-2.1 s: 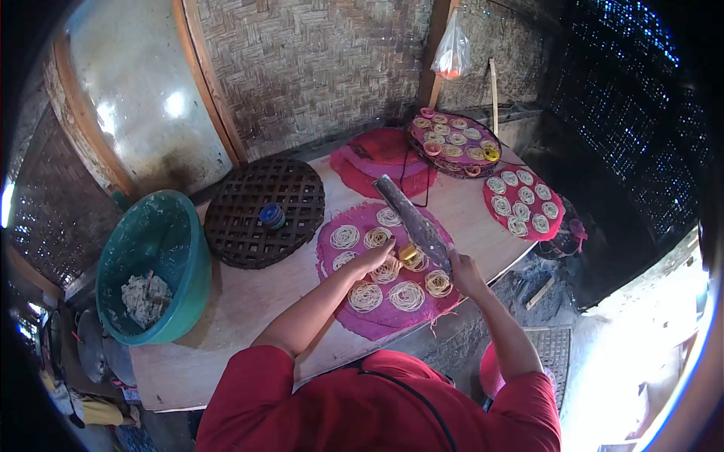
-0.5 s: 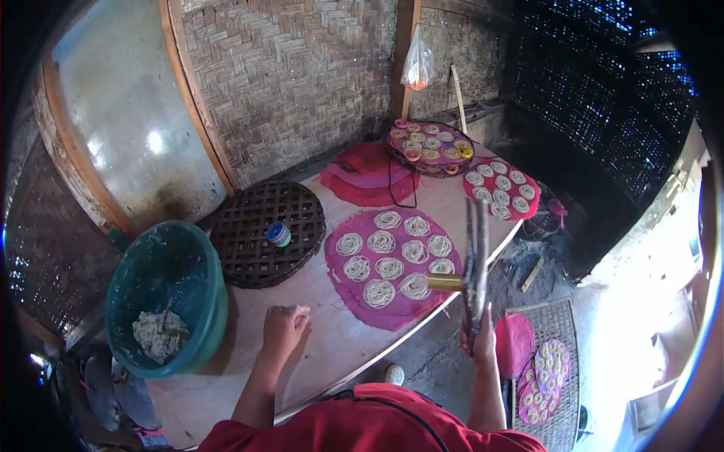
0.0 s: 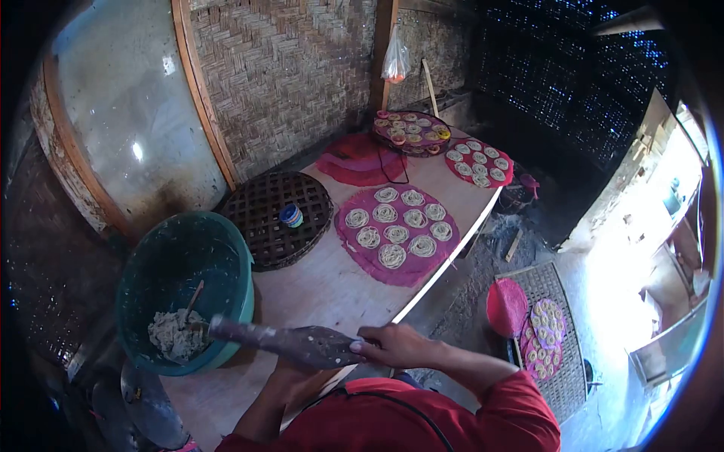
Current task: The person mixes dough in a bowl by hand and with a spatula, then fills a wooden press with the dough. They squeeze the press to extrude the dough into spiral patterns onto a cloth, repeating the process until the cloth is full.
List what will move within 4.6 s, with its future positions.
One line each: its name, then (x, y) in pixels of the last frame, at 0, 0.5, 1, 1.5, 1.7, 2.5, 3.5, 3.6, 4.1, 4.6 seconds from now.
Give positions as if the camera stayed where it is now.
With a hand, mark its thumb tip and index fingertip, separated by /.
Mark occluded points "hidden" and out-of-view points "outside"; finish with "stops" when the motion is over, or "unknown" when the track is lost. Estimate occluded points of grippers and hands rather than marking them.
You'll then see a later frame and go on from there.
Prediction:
wooden press half with white plunger: (300, 344) (333, 340) (375, 264) (362, 246) (359, 244) (148, 216) (107, 259) (107, 256) (107, 256) (121, 259)
wooden press half with brass barrel: (296, 359) (292, 326) (300, 317) (234, 346) (236, 355) (91, 258) (83, 258) (83, 255) (88, 253) (99, 250)
wooden spatula: (193, 299) (193, 299) (193, 299) (193, 299) (193, 299) (193, 299) (164, 318) (164, 322) (167, 314) (178, 339)
left hand: (337, 354)/(332, 330) (348, 337)/(348, 331) (302, 319)/(296, 308) (254, 346)/(247, 335) (256, 344)/(242, 331) (112, 247)/(98, 229) (95, 251)/(84, 244) (95, 246)/(85, 241) (98, 240)/(85, 233) (110, 238)/(100, 228)
right hand: (359, 335)/(365, 339) (304, 324)/(284, 299) (311, 187)/(304, 173) (404, 150)/(407, 147) (393, 161)/(394, 164) (228, 186)/(210, 193) (167, 314)/(163, 317) (171, 320)/(167, 322) (182, 307)/(175, 311) (184, 334)/(177, 336)

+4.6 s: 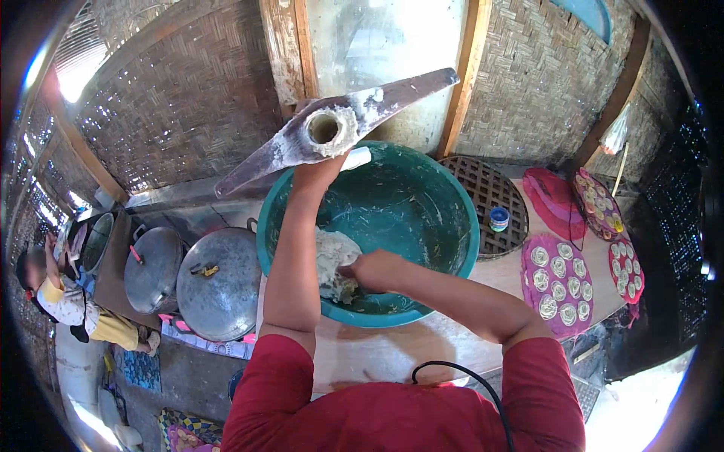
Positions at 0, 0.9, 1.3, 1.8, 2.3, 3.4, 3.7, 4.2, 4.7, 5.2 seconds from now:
wooden press half with white plunger: (353, 159) (375, 218) (357, 218) (412, 229) (321, 225) (388, 211) (348, 181) (268, 126) (419, 292) (626, 333)
wooden press half with brass barrel: (325, 129) (489, 195) (468, 187) (442, 154) (432, 173) (404, 140) (406, 140) (142, 161) (296, 196) (535, 311)
wooden spatula: (346, 273) (553, 199) (601, 236) (573, 214) (546, 223) (480, 192) (454, 201) (359, 221) (357, 245) (355, 265)
left hand: (353, 127)/(342, 108) (507, 200)/(503, 186) (495, 199)/(493, 175) (469, 160)/(465, 132) (454, 180)/(444, 158) (431, 140)/(421, 118) (419, 134)/(413, 111) (189, 124)/(181, 111) (295, 169)/(307, 177) (541, 315)/(550, 302)
right hand: (358, 273)/(342, 267) (592, 217)/(583, 190) (626, 286)/(629, 264) (625, 258)/(626, 233) (604, 264)/(603, 238) (512, 254)/(514, 220) (483, 248)/(481, 215) (403, 243)/(394, 227) (473, 233)/(391, 264) (617, 350)/(626, 302)

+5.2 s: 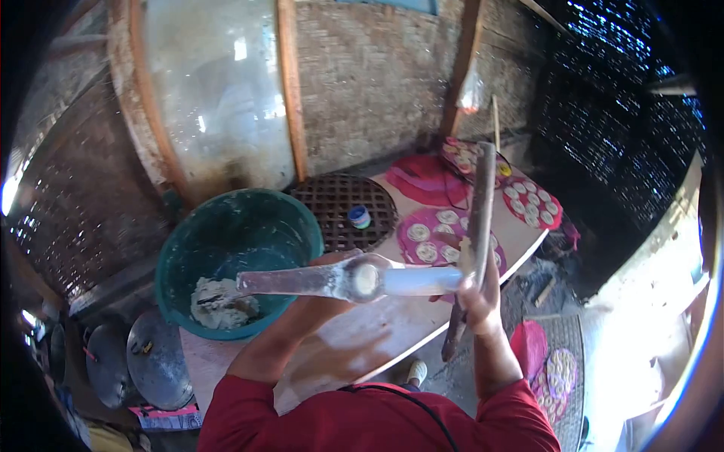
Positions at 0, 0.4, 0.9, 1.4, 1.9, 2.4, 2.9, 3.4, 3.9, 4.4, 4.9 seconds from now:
wooden press half with white plunger: (473, 258) (481, 244) (511, 237) (468, 171) (444, 174) (446, 166) (454, 176) (463, 165) (477, 164) (439, 230) (408, 317)
wooden press half with brass barrel: (362, 278) (447, 291) (492, 244) (456, 186) (436, 189) (438, 181) (447, 191) (454, 178) (466, 174) (440, 241) (408, 297)
left hand: (374, 280)/(373, 265) (458, 321)/(461, 303) (485, 254)/(479, 221) (439, 135)/(414, 138) (411, 148)/(403, 155) (411, 137)/(402, 147) (414, 149)/(413, 161) (428, 190)/(434, 209) (422, 212)/(426, 204) (397, 176)/(396, 181) (427, 248)/(423, 245)
right hand: (460, 279)/(462, 229) (471, 298)/(482, 240) (526, 280)/(495, 282) (485, 185)/(473, 201) (459, 184)/(456, 202) (462, 175)/(459, 192) (470, 187)/(470, 203) (474, 186)/(472, 200) (486, 189)/(480, 201) (464, 258)/(455, 247) (422, 327)/(413, 296)

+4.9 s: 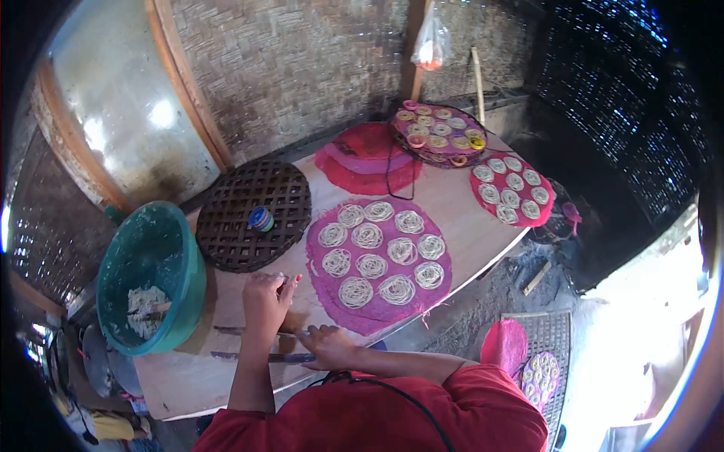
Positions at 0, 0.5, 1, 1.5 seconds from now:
left hand: (292, 282)/(287, 277) (306, 256)/(300, 257) (300, 256)/(297, 259) (329, 218)/(321, 214)
right hand: (307, 362)/(299, 325) (384, 300)/(387, 290) (465, 288)/(469, 290) (475, 220)/(474, 220)

